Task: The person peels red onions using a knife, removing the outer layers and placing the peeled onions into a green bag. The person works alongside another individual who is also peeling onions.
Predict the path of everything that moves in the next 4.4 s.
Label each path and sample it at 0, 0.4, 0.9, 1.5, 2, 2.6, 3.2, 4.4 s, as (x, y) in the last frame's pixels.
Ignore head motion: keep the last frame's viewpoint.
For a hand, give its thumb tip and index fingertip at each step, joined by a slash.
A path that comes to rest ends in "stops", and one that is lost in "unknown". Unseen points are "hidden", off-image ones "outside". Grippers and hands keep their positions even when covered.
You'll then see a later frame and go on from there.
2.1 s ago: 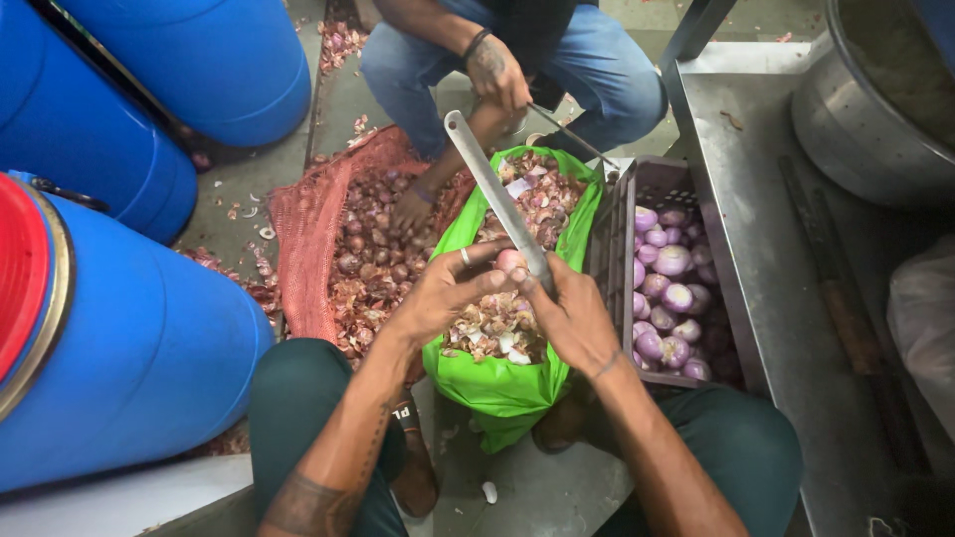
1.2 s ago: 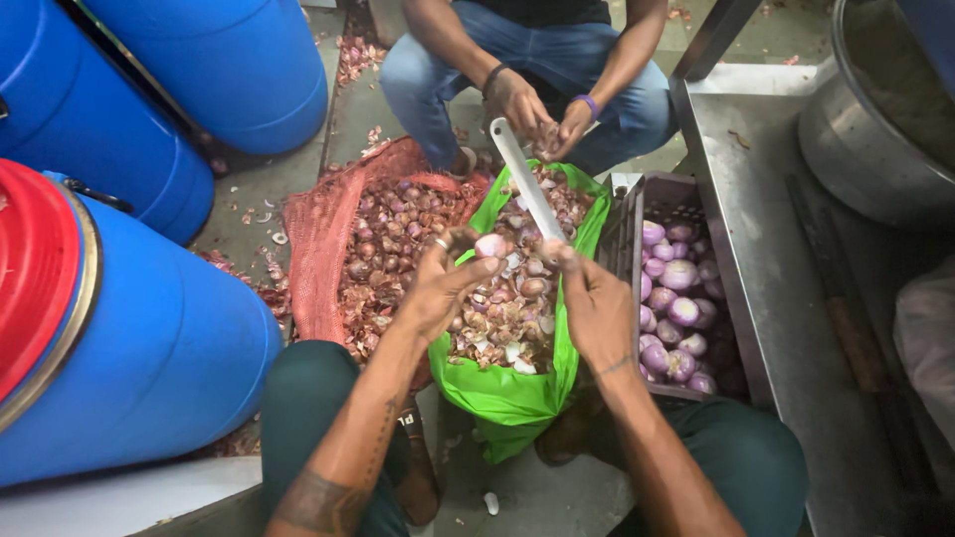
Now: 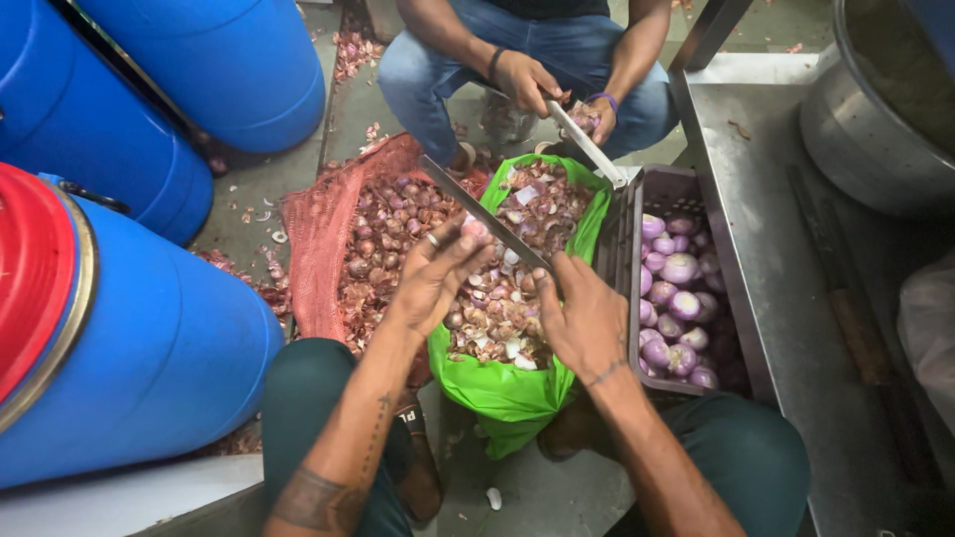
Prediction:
long steel knife: (500, 231) (548, 208) (540, 230) (543, 231) (540, 230) (497, 234) (499, 236) (521, 216)
small red onion: (475, 231) (519, 269) (526, 290) (522, 285) (522, 288) (505, 275) (508, 275) (506, 256)
left hand: (469, 241)/(475, 217) (511, 284)/(514, 250) (528, 309)/(530, 277) (523, 310)/(521, 271) (524, 306)/(526, 279) (512, 292)/(510, 252) (512, 300)/(519, 262) (497, 279)/(510, 239)
right hand: (540, 275)/(555, 271) (542, 282)/(542, 269) (531, 291)/(536, 278) (540, 294)/(531, 272) (532, 294)/(530, 275) (529, 290)/(534, 279) (529, 280)/(520, 282) (537, 284)/(547, 277)

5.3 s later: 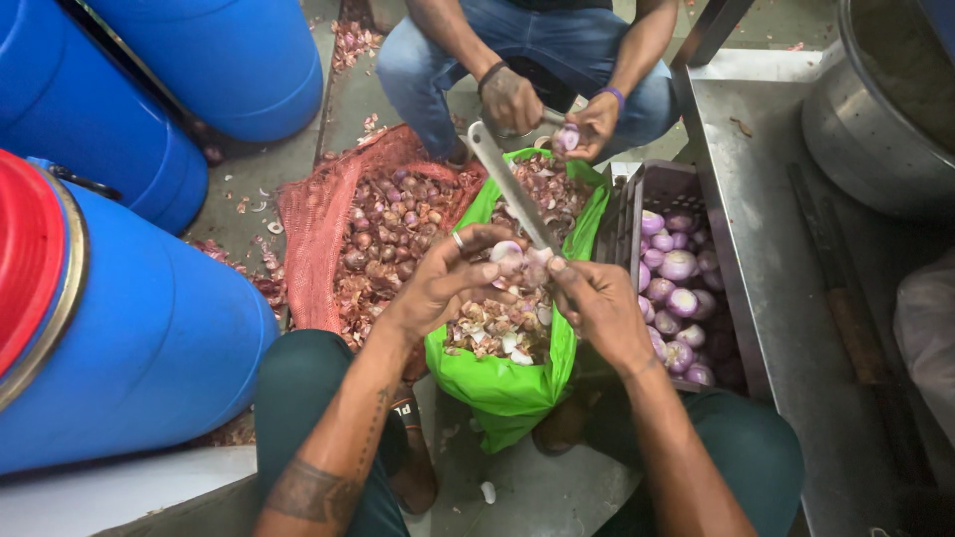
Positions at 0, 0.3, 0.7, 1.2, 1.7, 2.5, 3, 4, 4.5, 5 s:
long steel knife: (524, 209) (529, 216) (516, 223) (536, 210) (653, 177) (639, 199) (570, 223) (531, 226) stops
small red onion: (506, 257) (498, 240) (519, 263) (466, 233) (567, 274) hidden hidden hidden hidden hidden
left hand: (490, 271)/(507, 237) (486, 252)/(499, 218) (505, 274)/(519, 237) (475, 231)/(470, 222) (579, 289)/(568, 265) (391, 239)/(366, 228) (375, 199)/(379, 202) (514, 299)/(533, 244) (518, 301)/(536, 267) (516, 294)/(532, 257)
right hand: (558, 267)/(566, 310) (570, 253)/(575, 295) (540, 276)/(539, 280) (578, 247)/(574, 298) (617, 252)/(618, 253) (622, 272)/(628, 262) (580, 275)/(596, 278) (532, 306)/(542, 287) (533, 309)/(553, 283) (537, 296)/(553, 282)

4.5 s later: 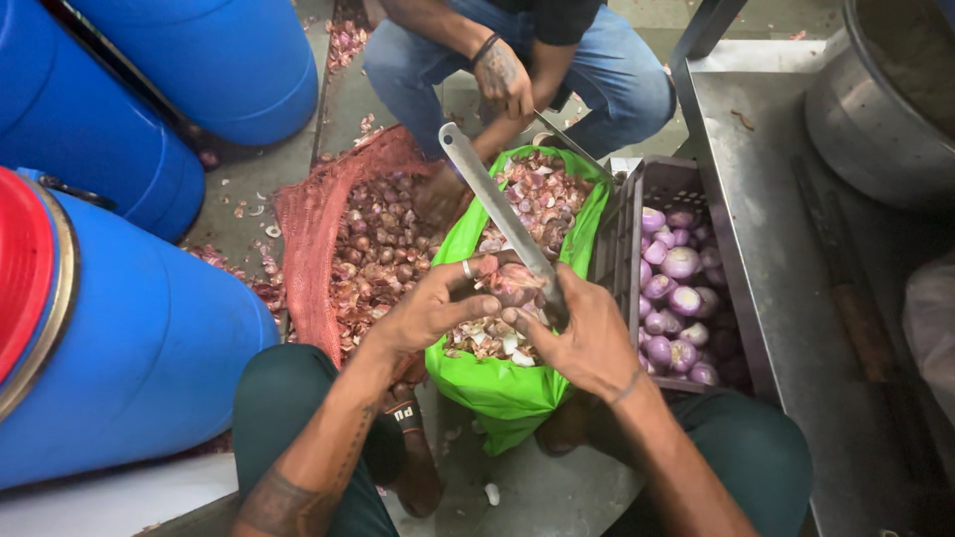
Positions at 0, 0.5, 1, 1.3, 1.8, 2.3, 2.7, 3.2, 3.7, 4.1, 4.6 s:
long steel knife: (510, 227) (508, 225) (504, 227) (505, 227) (496, 230) (472, 238) (550, 209) (557, 210) (537, 208) (519, 223) (503, 223)
large red onion: (512, 283) (509, 280) (512, 286) (512, 279) (512, 280) (484, 229) (484, 243) (515, 270) (502, 267) stops
left hand: (498, 308)/(519, 272) (496, 301)/(514, 262) (498, 306)/(515, 277) (496, 295)/(513, 269) (498, 290)/(510, 279) (474, 259)/(472, 213) (481, 280)/(473, 224) (517, 304)/(502, 257) (514, 295)/(509, 245) (484, 286)/(501, 241) (494, 291)/(506, 244)
right hand: (514, 316)/(536, 287) (519, 303)/(536, 286) (513, 309)/(545, 295) (515, 301)/(523, 283) (511, 292)/(522, 306) (511, 293)/(513, 269) (562, 263)/(588, 283) (528, 282)/(536, 266) (531, 280)/(540, 279) (517, 299)/(538, 281) (515, 303)/(545, 293)

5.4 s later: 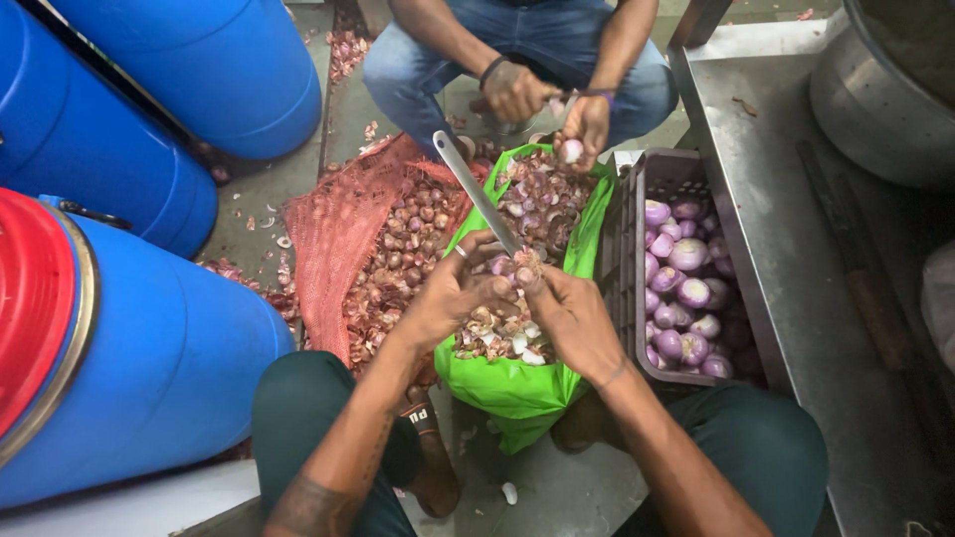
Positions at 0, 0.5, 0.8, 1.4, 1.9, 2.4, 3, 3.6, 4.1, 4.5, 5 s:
long steel knife: (495, 222) (507, 212) (524, 213) (489, 244) (496, 236) (494, 240) (526, 210) (516, 215) (494, 238) (483, 257) (495, 227)
large red onion: (510, 268) (494, 251) (486, 245) (503, 281) (509, 268) (509, 276) (487, 252) (512, 280) (506, 291) (504, 312) (519, 277)
left hand: (504, 283)/(509, 245) (491, 261)/(492, 238) (477, 251)/(488, 229) (495, 274)/(508, 252) (493, 270)/(510, 250) (490, 273)/(511, 255) (472, 249)/(489, 221) (507, 278)/(511, 264) (506, 295)/(511, 265) (505, 312)/(522, 285) (515, 289)/(517, 281)
right hand: (525, 275)/(515, 284) (538, 269)/(532, 266) (551, 261)/(569, 261) (519, 287)/(532, 285) (526, 282)/(546, 281) (523, 284)/(533, 280) (542, 261)/(560, 267) (539, 286)/(547, 268) (520, 308)/(519, 281) (528, 326)/(516, 299) (525, 296)/(535, 265)

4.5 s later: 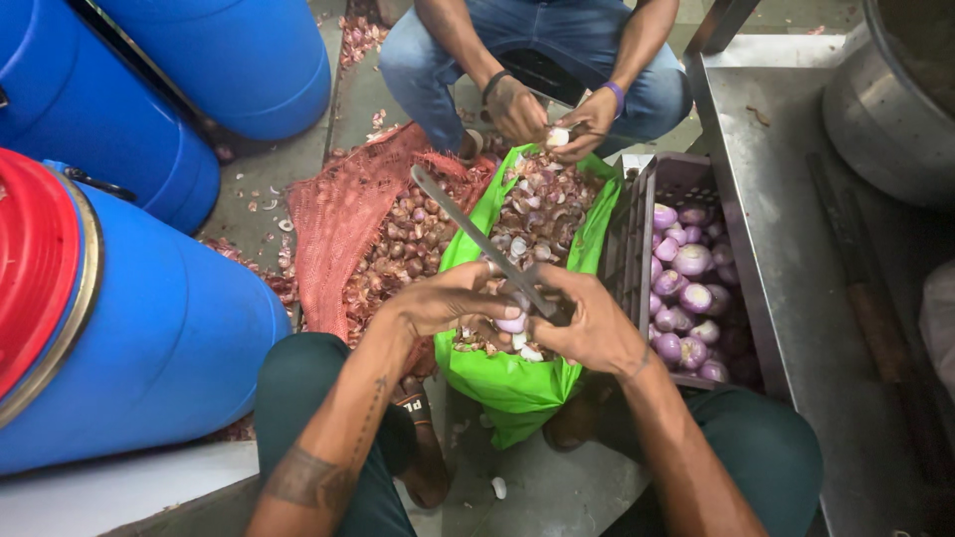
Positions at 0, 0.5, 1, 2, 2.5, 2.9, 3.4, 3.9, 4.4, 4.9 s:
long steel knife: (492, 254) (508, 224) (519, 222) (600, 201) (529, 242) (545, 239) (544, 204) (529, 210) (515, 220) (500, 231)
large red onion: (510, 310) (528, 276) (526, 275) (562, 256) (544, 267) (530, 276) (515, 254) (519, 265) (523, 274) (516, 278)
left hand: (512, 310)/(529, 284) (522, 288)/(523, 280) (521, 292)/(527, 275) (512, 267)/(517, 243) (708, 253)/(725, 204) (515, 271)/(526, 254) (499, 252)/(506, 241) (504, 266)/(519, 247) (500, 269)/(525, 254) (496, 272)/(516, 260)
right hand: (535, 325)/(523, 298) (534, 295)/(546, 265) (540, 296)/(550, 268) (568, 271)/(575, 249) (524, 295)/(526, 307) (541, 285)/(531, 255) (539, 280)/(548, 243) (534, 272)/(540, 254) (546, 273)/(561, 286) (535, 277)/(543, 274)

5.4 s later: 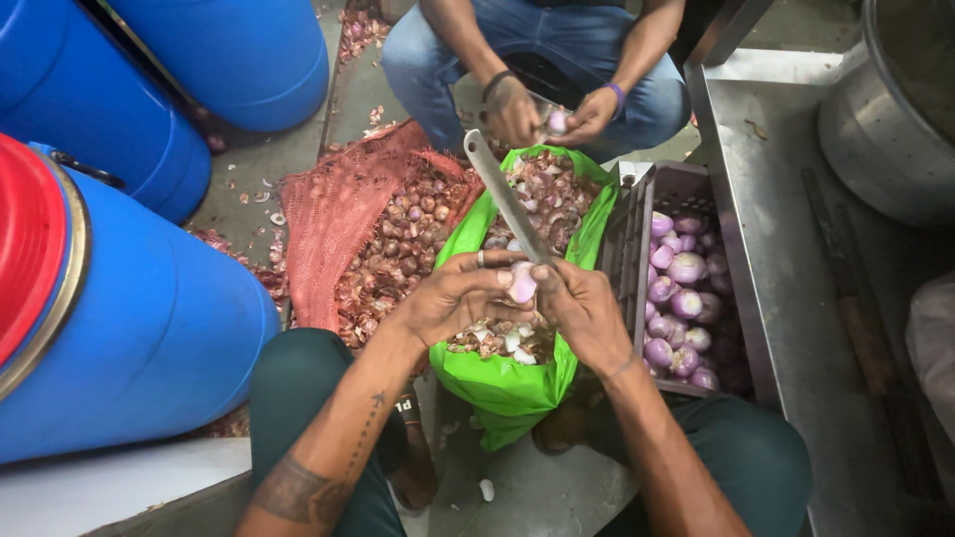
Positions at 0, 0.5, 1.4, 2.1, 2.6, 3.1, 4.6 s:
long steel knife: (516, 218) (537, 201) (512, 230) (521, 245) (564, 227) (574, 261) (573, 220)
large red onion: (521, 282) (492, 231) (522, 267) (499, 254) (531, 271) (536, 283) (511, 246)
left hand: (498, 273)/(527, 259) (476, 241)/(493, 214) (500, 270)/(523, 242) (490, 246)/(501, 225) (525, 290)/(529, 258) (526, 297)/(536, 269) (498, 251)/(501, 230)
right hand: (537, 271)/(526, 283) (567, 251)/(557, 276) (531, 289)/(535, 267) (549, 277)/(549, 296) (562, 275)/(547, 265) (561, 286)/(548, 277) (573, 283)/(572, 273)

